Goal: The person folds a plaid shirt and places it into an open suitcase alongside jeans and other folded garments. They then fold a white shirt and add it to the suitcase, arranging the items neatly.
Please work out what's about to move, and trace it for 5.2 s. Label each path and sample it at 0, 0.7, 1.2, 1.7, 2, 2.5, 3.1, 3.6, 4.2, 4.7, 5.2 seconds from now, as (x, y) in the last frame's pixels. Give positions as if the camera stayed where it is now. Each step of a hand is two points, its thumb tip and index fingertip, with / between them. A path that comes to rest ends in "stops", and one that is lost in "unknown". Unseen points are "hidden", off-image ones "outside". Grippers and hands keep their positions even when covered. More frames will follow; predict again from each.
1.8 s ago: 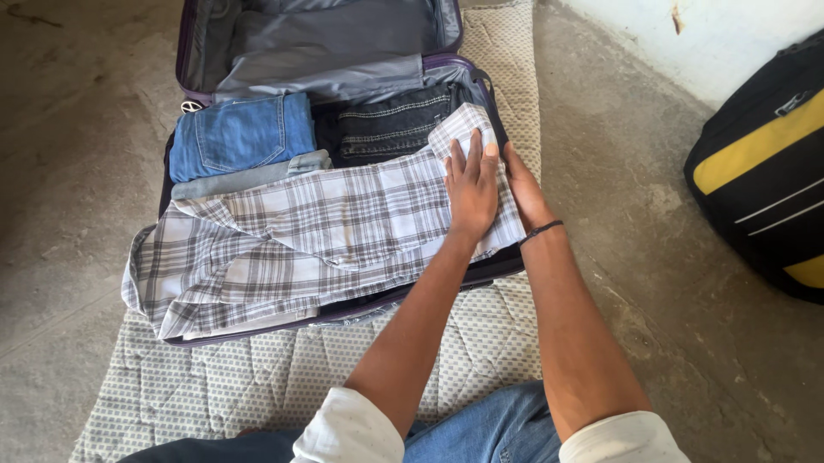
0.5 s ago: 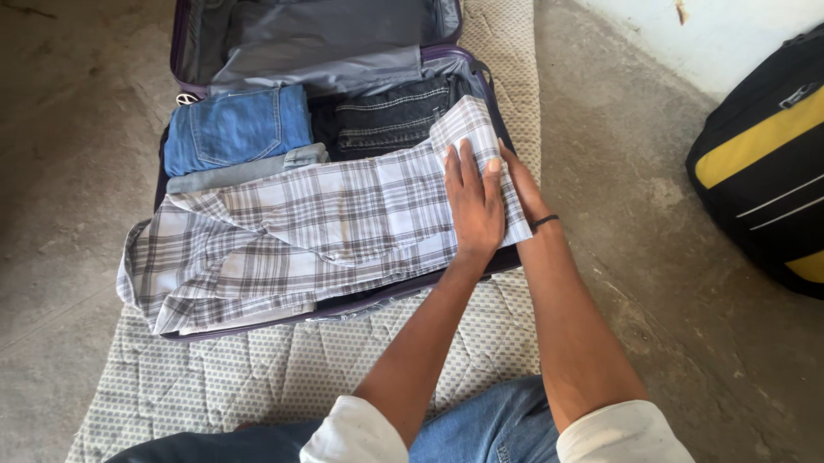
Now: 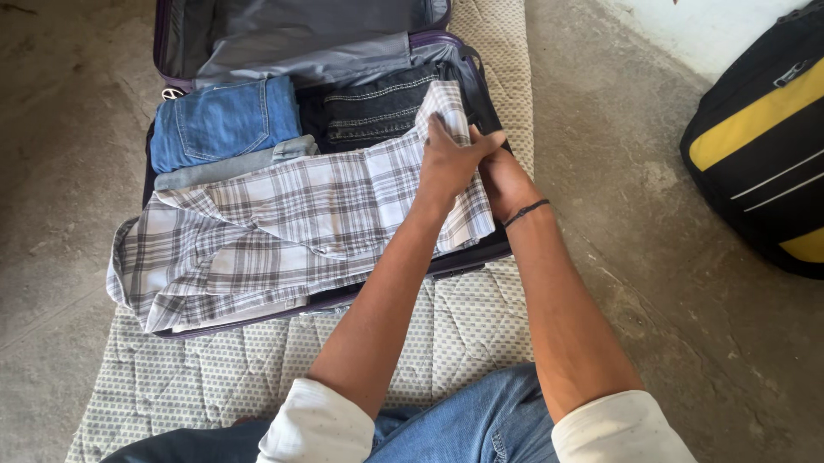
left hand: (502, 138)/(432, 117) (400, 149)/(413, 153) (414, 184)/(421, 179) (426, 189)/(416, 165) (417, 171)/(406, 177) (390, 179)/(347, 163) (387, 155)/(351, 120) (407, 157)/(377, 142) (369, 147)/(354, 143) (403, 207)/(354, 193) (406, 214)/(368, 191)
right hand: (477, 135)/(456, 131) (437, 153)/(424, 164) (439, 155)/(424, 167) (439, 155)/(426, 166) (436, 159)/(425, 167) (428, 169)/(420, 173) (420, 175)/(420, 175) (420, 180)/(425, 174) (420, 177)/(416, 173) (421, 177)/(418, 174) (424, 179)/(429, 165)

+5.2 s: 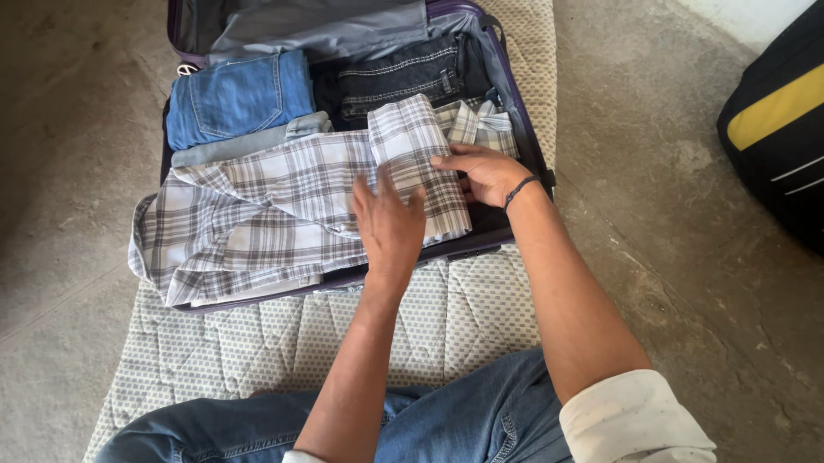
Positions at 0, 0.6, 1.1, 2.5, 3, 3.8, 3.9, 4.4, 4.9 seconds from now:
left hand: (419, 197)/(381, 173) (444, 178)/(413, 152) (440, 174)/(409, 148) (421, 201)/(389, 188) (436, 157)/(414, 126) (437, 122)/(421, 109) (433, 115)/(417, 103) (440, 138)/(429, 117) (420, 191)/(393, 145)

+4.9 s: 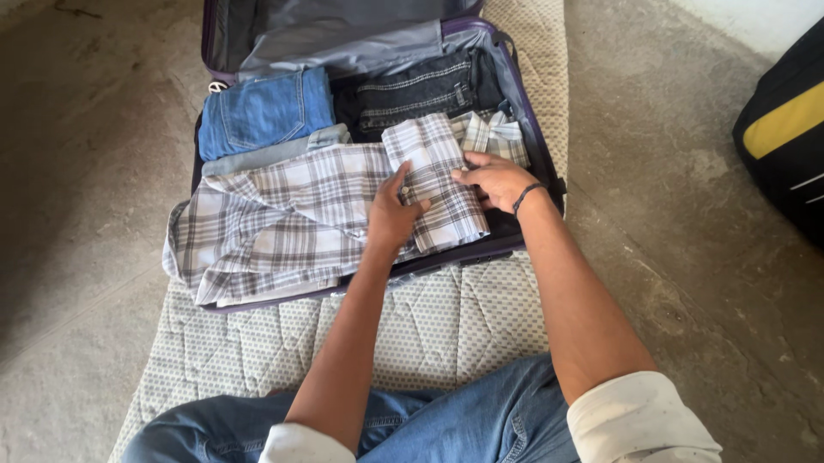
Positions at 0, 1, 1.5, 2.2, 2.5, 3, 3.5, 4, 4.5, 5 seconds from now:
white and grey plaid shirt: (344, 212) (361, 210) (356, 213) (359, 211) (356, 211) (356, 210) (353, 209) stops
left hand: (431, 202)/(406, 160) (511, 194)/(496, 168) (480, 182)/(472, 171) (483, 168)/(459, 161) (483, 168)/(484, 160) (491, 167)/(492, 156) (494, 166)/(462, 130) (527, 176)/(497, 132) (521, 187)/(483, 122) (505, 72)/(504, 72)
right hand: (453, 175)/(457, 157) (531, 115)/(502, 135) (496, 161)/(516, 134) (522, 132)/(517, 131) (512, 139)/(510, 137) (504, 151)/(511, 142) (511, 151)/(511, 142) (517, 150)/(516, 140) (515, 153)/(518, 140) (511, 153)/(510, 141)

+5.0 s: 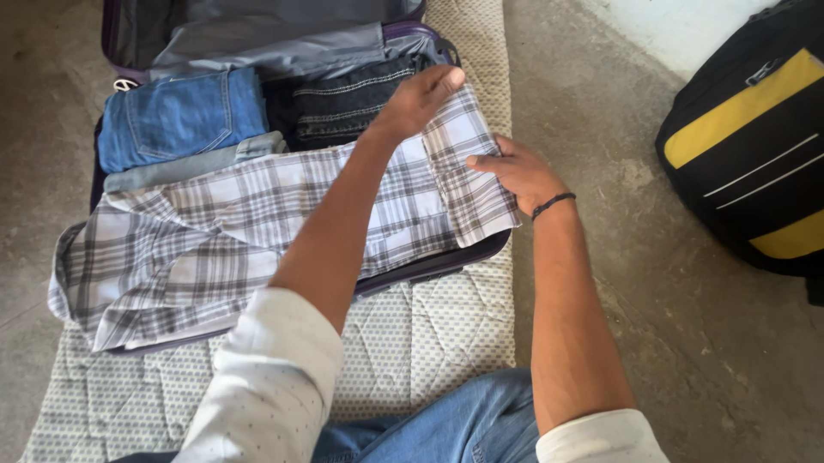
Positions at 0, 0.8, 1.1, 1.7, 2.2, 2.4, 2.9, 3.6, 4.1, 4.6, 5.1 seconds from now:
left hand: (462, 75)/(460, 74) (482, 70)/(447, 57) (499, 142)/(478, 115) (513, 153)/(466, 107) (486, 129)/(442, 95) (495, 134)/(454, 94) (495, 129)/(462, 109) (474, 124)/(439, 112) (467, 142)/(417, 121) (416, 169)/(409, 137) (406, 183)/(400, 167)
right hand: (469, 160)/(467, 147) (465, 180)/(470, 142) (475, 155)/(465, 155) (499, 132)/(485, 137) (478, 122)/(456, 124) (493, 115)/(450, 116) (509, 112)/(456, 113) (504, 117)/(447, 120) (463, 133)/(442, 126) (439, 146)/(426, 144) (431, 160)/(424, 145)

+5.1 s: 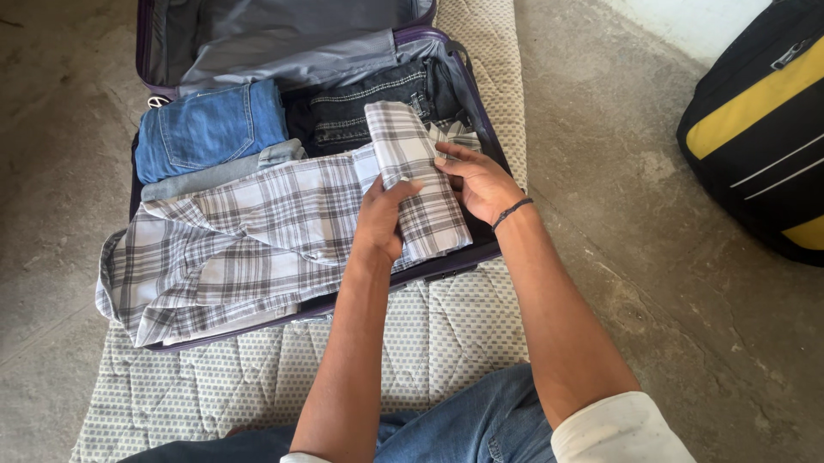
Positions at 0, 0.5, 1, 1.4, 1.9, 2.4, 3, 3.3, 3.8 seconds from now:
left hand: (417, 184)/(411, 169) (405, 186)/(416, 180) (402, 187)/(392, 181) (405, 198)/(372, 195) (384, 99)/(364, 108) (417, 121)/(386, 137) (416, 122)/(405, 119) (441, 115)/(400, 132) (438, 106)/(401, 133)
right hand: (441, 161)/(435, 147) (433, 161)/(425, 160) (430, 166)/(424, 162) (424, 176)/(421, 171) (419, 181)/(418, 174) (419, 180)/(417, 167) (416, 179)/(428, 165) (415, 182)/(427, 166) (415, 163)/(425, 168)

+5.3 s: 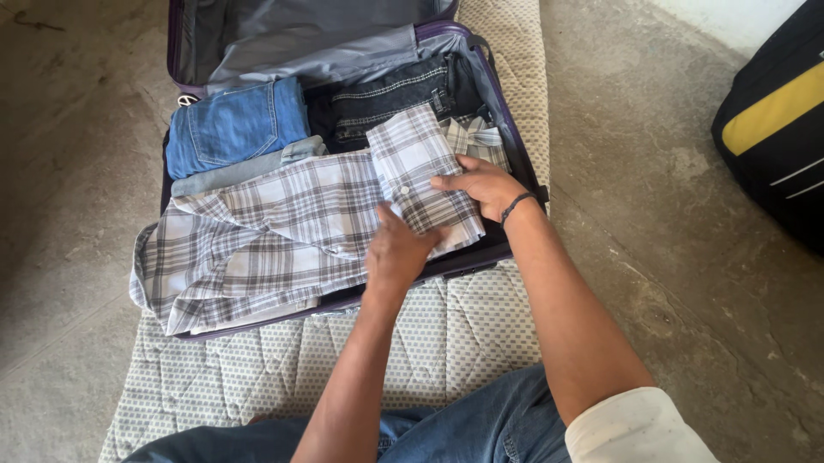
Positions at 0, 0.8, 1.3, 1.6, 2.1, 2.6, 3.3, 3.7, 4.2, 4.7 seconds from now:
white and grey plaid shirt: (328, 220) (331, 223) (320, 224) (296, 236) (287, 234) (283, 237) (280, 239) (282, 235) (279, 234) (276, 241)
left hand: (437, 231)/(390, 220) (453, 183)/(414, 159) (458, 172)/(411, 170) (396, 187)/(363, 170) (331, 199)/(347, 197) (351, 214)/(325, 209) (359, 200)/(330, 174) (319, 169)/(325, 169) (326, 169)/(298, 154) (371, 177)/(356, 154)
right hand: (435, 180)/(437, 163) (453, 151)/(441, 165) (472, 131)/(442, 165) (431, 160)/(417, 180) (377, 185)/(366, 196) (370, 194)/(362, 201) (370, 198)/(363, 203) (367, 192)/(357, 200) (366, 191)/(357, 195) (378, 190)/(362, 192)

